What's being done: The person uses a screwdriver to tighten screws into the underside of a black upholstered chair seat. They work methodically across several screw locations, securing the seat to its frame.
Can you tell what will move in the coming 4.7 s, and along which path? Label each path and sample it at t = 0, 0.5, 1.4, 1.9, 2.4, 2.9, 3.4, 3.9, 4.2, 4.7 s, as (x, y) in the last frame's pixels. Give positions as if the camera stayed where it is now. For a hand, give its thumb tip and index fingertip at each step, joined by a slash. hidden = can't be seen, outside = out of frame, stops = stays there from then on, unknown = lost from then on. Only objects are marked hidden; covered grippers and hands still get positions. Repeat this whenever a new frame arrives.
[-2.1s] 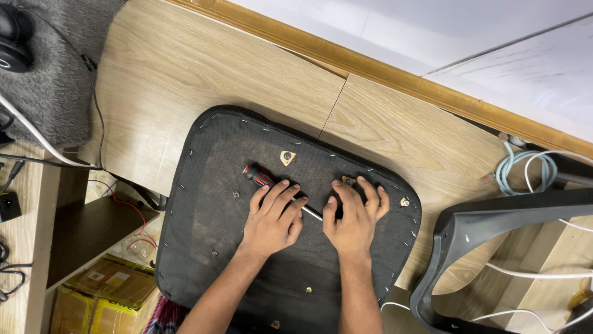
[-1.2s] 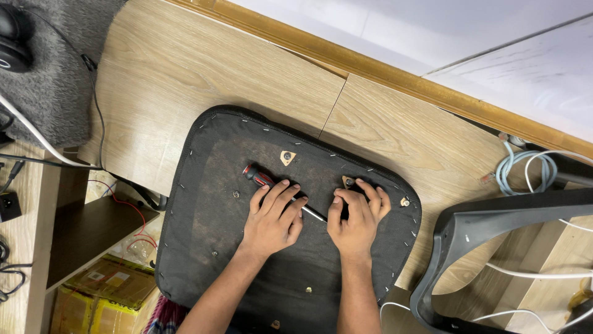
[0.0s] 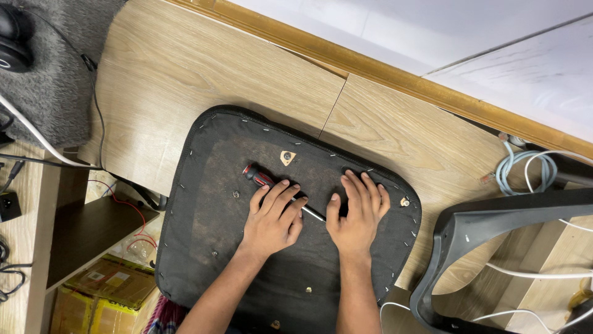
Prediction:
right hand: (340, 195)/(345, 181) (346, 194)/(349, 185) (342, 195)/(348, 182) (343, 195)/(345, 183) (342, 195)/(345, 186) (337, 197)/(335, 191) (343, 197)/(344, 190) (340, 196)/(341, 188) (335, 197)/(339, 186) (338, 198)/(346, 183)

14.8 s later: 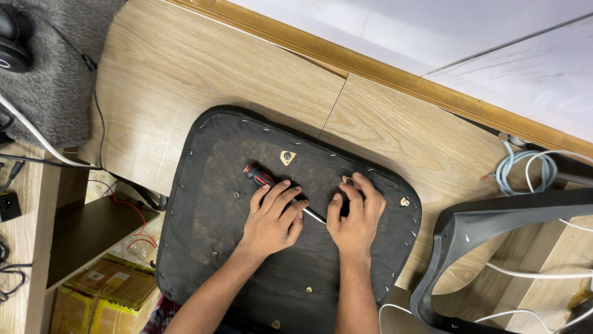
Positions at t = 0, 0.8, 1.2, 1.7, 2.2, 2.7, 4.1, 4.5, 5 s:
red and black screwdriver: (272, 185) (272, 185) (272, 185) (272, 185) (267, 191) (298, 206) (378, 238) (463, 263) (436, 257)
black upholstered chair seat: (285, 227) (285, 227) (285, 227) (285, 227) (285, 227) (286, 233) (309, 230) (312, 227) (290, 231)
small black screw: hidden hidden hidden hidden hidden (272, 206) (295, 197) (294, 195) (264, 200)
left hand: (300, 213)/(304, 203) (298, 212)/(304, 201) (298, 212)/(304, 202) (295, 216)/(301, 207) (287, 217)/(293, 206) (277, 230)/(276, 207) (296, 211)/(298, 201) (289, 208)/(296, 200) (262, 209)/(267, 203)
right hand: (341, 195)/(345, 185) (331, 200)/(341, 185) (331, 200)/(339, 186) (332, 203)/(343, 186) (293, 221)/(301, 216) (317, 237)/(318, 246) (331, 228)/(332, 223) (413, 222)/(417, 222) (397, 228)/(398, 227)

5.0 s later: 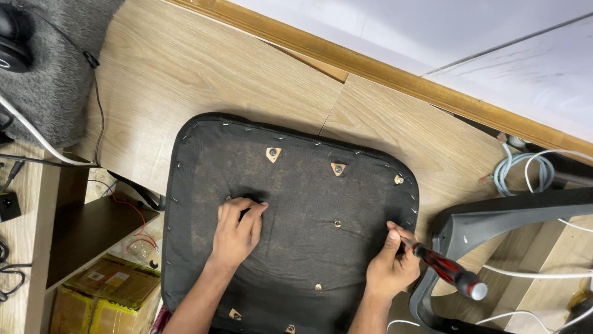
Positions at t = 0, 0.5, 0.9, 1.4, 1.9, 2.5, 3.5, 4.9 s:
red and black screwdriver: (433, 260) (350, 265) (352, 274) (347, 278) (342, 280) (347, 277) (341, 280) (325, 265)
black upholstered chair seat: (287, 233) (256, 237) stops
small black screw: (261, 201) (306, 218) (318, 218) (317, 220) (312, 218) (311, 219) hidden hidden
left hand: (259, 211)/(265, 205) (299, 231)/(303, 222) (307, 232)/(316, 222) (314, 232)/(315, 220) (310, 229)/(308, 220) (309, 231)/(311, 224) (306, 233)/(308, 224) (307, 227)/(303, 220)
right hand: (395, 230)/(395, 229) (318, 235)/(321, 234) (322, 234)/(325, 231) (322, 238)/(325, 231) (317, 239)/(322, 233) (320, 240)/(323, 234) (311, 246)/(315, 238) (301, 240)/(306, 232)

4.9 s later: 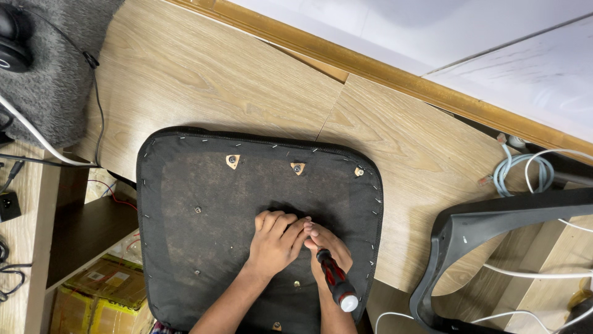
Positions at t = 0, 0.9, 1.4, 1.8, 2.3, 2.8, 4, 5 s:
red and black screwdriver: (328, 265) (326, 273) (323, 274) (323, 263) (332, 263) (316, 259) (307, 264) (309, 260)

